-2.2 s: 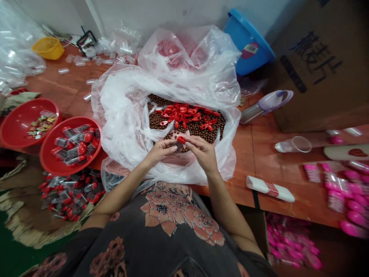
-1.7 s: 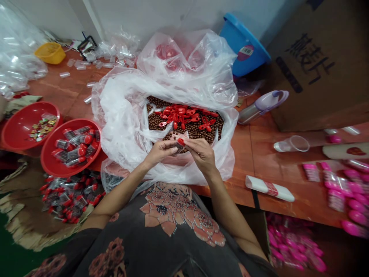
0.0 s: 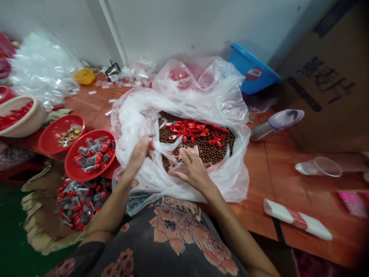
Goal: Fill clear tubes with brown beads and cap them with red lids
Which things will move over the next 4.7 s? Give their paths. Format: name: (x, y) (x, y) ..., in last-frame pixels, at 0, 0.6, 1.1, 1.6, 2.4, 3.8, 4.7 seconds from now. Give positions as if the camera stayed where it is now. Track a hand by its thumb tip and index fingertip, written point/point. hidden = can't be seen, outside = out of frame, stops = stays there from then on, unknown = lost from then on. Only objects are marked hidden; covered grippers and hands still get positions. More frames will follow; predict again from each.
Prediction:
clear plastic tube: hidden hidden (171, 124) (190, 143) (203, 137) (187, 155) (185, 161)
red plastic lid: hidden hidden hidden (221, 142) (212, 165) (209, 153) (188, 151)
left hand: (149, 138)/(155, 137) (159, 114)/(162, 115) (175, 126)/(174, 125) (194, 143)/(189, 141) (206, 136)/(205, 134) (189, 161)/(190, 152) (190, 165)/(192, 159)
right hand: (175, 171)/(179, 150) (184, 163)/(180, 154) (197, 140)/(194, 134) (220, 139)/(222, 131) (211, 166)/(213, 164) (203, 159)/(205, 150) (188, 165)/(189, 151)

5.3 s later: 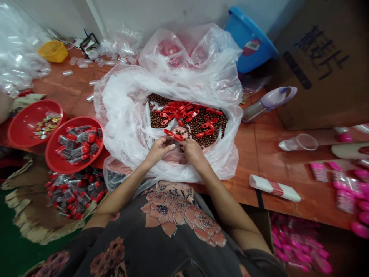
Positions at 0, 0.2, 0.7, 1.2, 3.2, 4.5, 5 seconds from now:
clear plastic tube: (171, 144) (171, 145) (179, 147) (171, 155) hidden hidden hidden
red plastic lid: (175, 136) (176, 139) (176, 138) (173, 146) hidden hidden hidden
clear plastic tube: hidden hidden hidden hidden (171, 109) (194, 124) (187, 138)
left hand: (176, 146)/(175, 139) (177, 149)/(177, 141) (177, 144)/(179, 141) (174, 142)/(181, 146) (171, 114)/(170, 106) (199, 125)/(195, 119) (187, 144)/(190, 134)
right hand: (182, 146)/(177, 147) (185, 139)/(184, 136) (177, 154)/(183, 134) (174, 160)/(180, 139) (198, 140)/(194, 133) (207, 139)/(204, 134) (206, 136)/(206, 132)

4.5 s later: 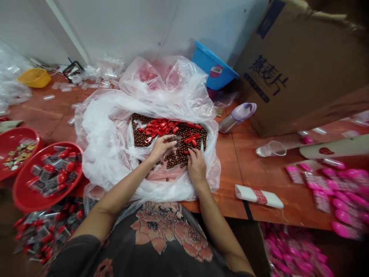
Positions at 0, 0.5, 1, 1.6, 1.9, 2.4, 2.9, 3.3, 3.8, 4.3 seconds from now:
clear plastic tube: (175, 142) (168, 157) (168, 164) (165, 169) (161, 169) (164, 169) (158, 174) (117, 164) hidden hidden
red plastic lid: (187, 152) (189, 152) (179, 158) (165, 163) (168, 164) (164, 162) (159, 164) (117, 156) hidden hidden
left hand: (179, 142)/(176, 137) (168, 164)/(171, 153) (167, 170)/(171, 159) (167, 168)/(169, 155) (164, 167)/(166, 158) (165, 168)/(163, 152) (156, 158)/(166, 157) (110, 153)/(121, 149) (111, 119)/(114, 120) unknown
right hand: (189, 155)/(187, 150) (185, 154)/(186, 149) (178, 158)/(185, 155) (171, 166)/(168, 161) (169, 167)/(169, 159) (159, 177)/(164, 157) (153, 180)/(157, 161) (149, 183)/(151, 160) (157, 175)/(152, 163) (174, 163)/(166, 156)

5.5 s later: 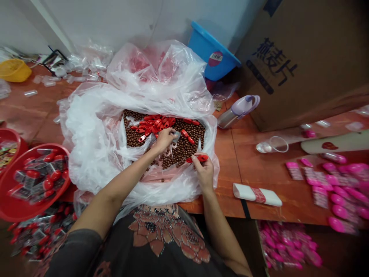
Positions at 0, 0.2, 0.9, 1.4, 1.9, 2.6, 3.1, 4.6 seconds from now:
clear plastic tube: (175, 135) (173, 137) (173, 143) (176, 134) (172, 140) (149, 151) (153, 167) (153, 186)
red plastic lid: (198, 158) (196, 160) (188, 165) (189, 161) (189, 164) (167, 165) (166, 165) (154, 175)
left hand: (177, 136)/(177, 132) (175, 137)/(176, 129) (173, 141)/(172, 140) (177, 134)/(174, 131) (171, 144)/(171, 138) (150, 157)/(149, 149) (152, 174)/(154, 164) (147, 162)/(164, 168)
right hand: (194, 157)/(195, 156) (191, 158)/(192, 159) (187, 165)/(184, 157) (189, 164)/(187, 154) (190, 162)/(189, 154) (172, 171)/(174, 161) (169, 174)/(170, 160) (153, 190)/(152, 173)

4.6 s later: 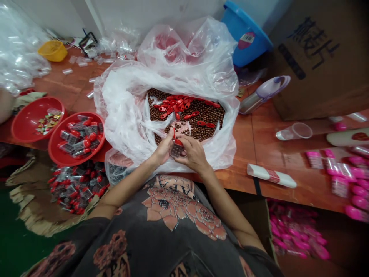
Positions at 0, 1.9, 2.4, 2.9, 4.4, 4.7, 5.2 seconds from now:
clear plastic tube: hidden hidden hidden hidden (202, 111) (205, 109) (197, 117)
red plastic lid: (206, 125) (206, 125) (201, 124) (198, 129) (211, 125) stops
left hand: (174, 127)/(187, 136) (91, 112)/(101, 114) (154, 99)/(157, 99) unknown
right hand: (175, 155)/(176, 138) (178, 145)/(180, 129) (201, 131)/(197, 123) (200, 128)/(198, 124) (213, 123)/(215, 119) (212, 123)/(217, 118) (216, 122)/(222, 119)

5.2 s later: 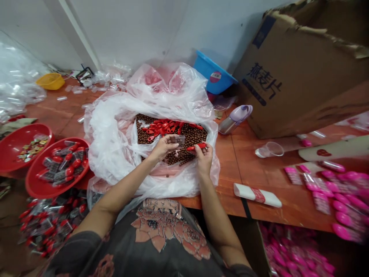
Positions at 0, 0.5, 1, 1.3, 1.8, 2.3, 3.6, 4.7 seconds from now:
clear plastic tube: (179, 142) (172, 152) (171, 152) (169, 154) (168, 154) (168, 157) (161, 161) (162, 163)
red plastic lid: (198, 146) (180, 149) (185, 144) (178, 146) (171, 147) (167, 150) (157, 152) (160, 153)
left hand: (180, 145)/(178, 137) (175, 157)/(176, 149) (168, 159)/(170, 148) (167, 160)/(169, 148) (166, 160)/(169, 148) (168, 162)/(170, 152) (161, 153)/(167, 152) (164, 152)/(167, 152)
right hand: (197, 146)/(203, 142) (185, 150)/(185, 146) (187, 149)/(189, 143) (183, 150)/(183, 146) (176, 152)/(175, 146) (173, 155)/(171, 148) (182, 146)/(179, 144) (161, 171)/(163, 150)

